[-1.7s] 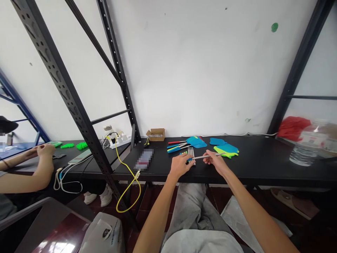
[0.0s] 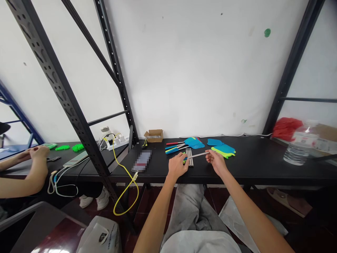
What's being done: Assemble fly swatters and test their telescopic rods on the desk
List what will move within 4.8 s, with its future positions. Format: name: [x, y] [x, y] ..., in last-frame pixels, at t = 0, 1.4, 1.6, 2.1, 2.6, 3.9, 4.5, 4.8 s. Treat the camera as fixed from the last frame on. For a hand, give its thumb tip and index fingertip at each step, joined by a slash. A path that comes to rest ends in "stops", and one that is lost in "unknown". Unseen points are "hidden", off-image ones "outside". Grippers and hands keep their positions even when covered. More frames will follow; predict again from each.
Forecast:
blue fly swatter head: [225, 149] [225, 149] [225, 149] [226, 148] [251, 140] [220, 148] stops
right hand: [209, 150]/[206, 152] [230, 151]/[230, 150] [231, 152]/[229, 151] [233, 152]/[233, 149] [245, 147]/[244, 149] [210, 153]/[210, 153] stops

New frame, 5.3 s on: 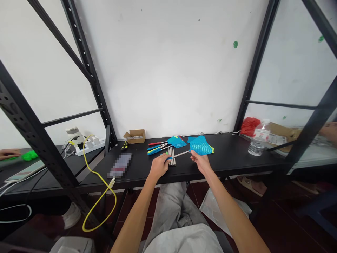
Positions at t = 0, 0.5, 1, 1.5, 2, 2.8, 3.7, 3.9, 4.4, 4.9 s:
metal telescopic rod: [181, 154] [181, 155] [183, 153] [164, 146] [165, 147] hidden hidden hidden hidden hidden
blue handle grip: [169, 159] [170, 159] [170, 159] [157, 150] [156, 151] hidden hidden hidden hidden hidden
blue fly swatter head: [200, 146] [201, 147] [202, 144] [175, 139] [177, 142] stops
metal telescopic rod: hidden hidden hidden [174, 156] [174, 156] [177, 154] [186, 149] [186, 151] [186, 151] [181, 152]
left hand: [170, 159]/[172, 158] [170, 160]/[174, 158] [173, 159]/[173, 155] [156, 150]/[156, 150] [152, 153]/[154, 150] [161, 155]/[160, 159] [164, 161]/[165, 153] [164, 160]/[165, 154] stops
right hand: [192, 151]/[192, 151] [192, 153]/[191, 155] [194, 149]/[193, 151] [192, 150]/[190, 150] [189, 153]/[186, 153] [177, 159]/[181, 160] [184, 152]/[184, 156] [184, 151]/[183, 153] stops

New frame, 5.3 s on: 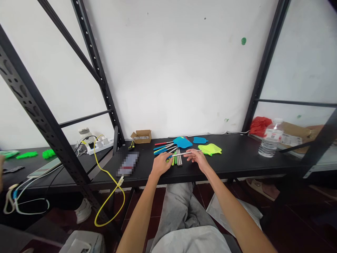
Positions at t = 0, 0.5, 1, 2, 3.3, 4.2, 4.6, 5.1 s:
metal telescopic rod: [186, 153] [187, 153] [186, 153] [186, 153] [182, 154] [181, 155] [181, 153] [180, 153]
right hand: [191, 150]/[187, 152] [191, 149]/[186, 152] [190, 149]/[186, 154] [189, 150]/[186, 156] [190, 150]/[188, 151] [187, 152]/[186, 157] [191, 147]/[189, 149] [198, 144]/[199, 143]

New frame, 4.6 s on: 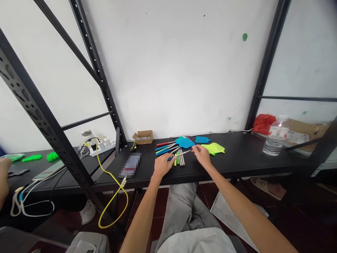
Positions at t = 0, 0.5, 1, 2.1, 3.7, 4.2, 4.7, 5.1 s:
blue fly swatter head: [202, 140] [202, 140] [198, 141] [198, 141] [202, 150] [200, 150] [204, 147] [203, 148]
right hand: [194, 147]/[192, 149] [200, 144]/[201, 143] [197, 144]/[199, 143] [199, 146]/[201, 141] [194, 150]/[197, 145] [196, 148]/[193, 143] [207, 150]/[213, 149] [206, 150]/[209, 150]

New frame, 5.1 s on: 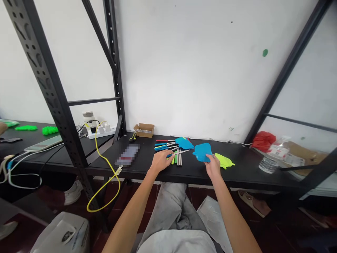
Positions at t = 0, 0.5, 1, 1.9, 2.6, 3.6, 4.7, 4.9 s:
metal telescopic rod: [182, 152] [183, 153] [183, 153] [183, 154] [182, 155] [179, 155] [173, 146] [172, 145]
blue handle grip: [170, 156] [170, 156] [169, 156] [169, 156] [169, 157] [168, 156] [165, 149] hidden
blue fly swatter head: [203, 152] [199, 152] [200, 151] [200, 151] [199, 152] [194, 151] [186, 141] [184, 139]
left hand: [174, 155]/[174, 155] [175, 156]/[174, 155] [174, 155]/[174, 155] [174, 156]/[173, 156] [174, 156]/[173, 156] [172, 157]/[171, 156] [165, 152]/[169, 151] [164, 153]/[169, 150]
right hand: [207, 154]/[209, 155] [202, 153]/[204, 154] [203, 153]/[205, 153] [204, 152]/[204, 153] [203, 153]/[203, 152] [198, 155]/[197, 151] [199, 155]/[203, 149] [199, 155]/[202, 149]

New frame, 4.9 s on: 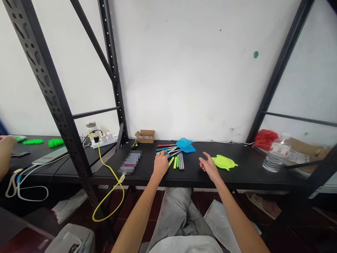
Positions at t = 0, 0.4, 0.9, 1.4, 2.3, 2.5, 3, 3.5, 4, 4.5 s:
metal telescopic rod: [183, 161] [183, 161] [183, 160] [188, 161] [199, 156] [199, 157] [196, 156] stops
left hand: [165, 158]/[170, 155] [172, 159]/[172, 158] [174, 163]/[175, 160] [173, 165]/[176, 160] [171, 162]/[175, 155] [171, 162]/[174, 159] stops
right hand: [200, 158]/[203, 152] [200, 158]/[200, 154] [183, 161]/[187, 164] [189, 161]/[190, 168] [197, 155]/[191, 156] [197, 155]/[193, 156] [196, 155]/[194, 157] [196, 155]/[193, 156] stops

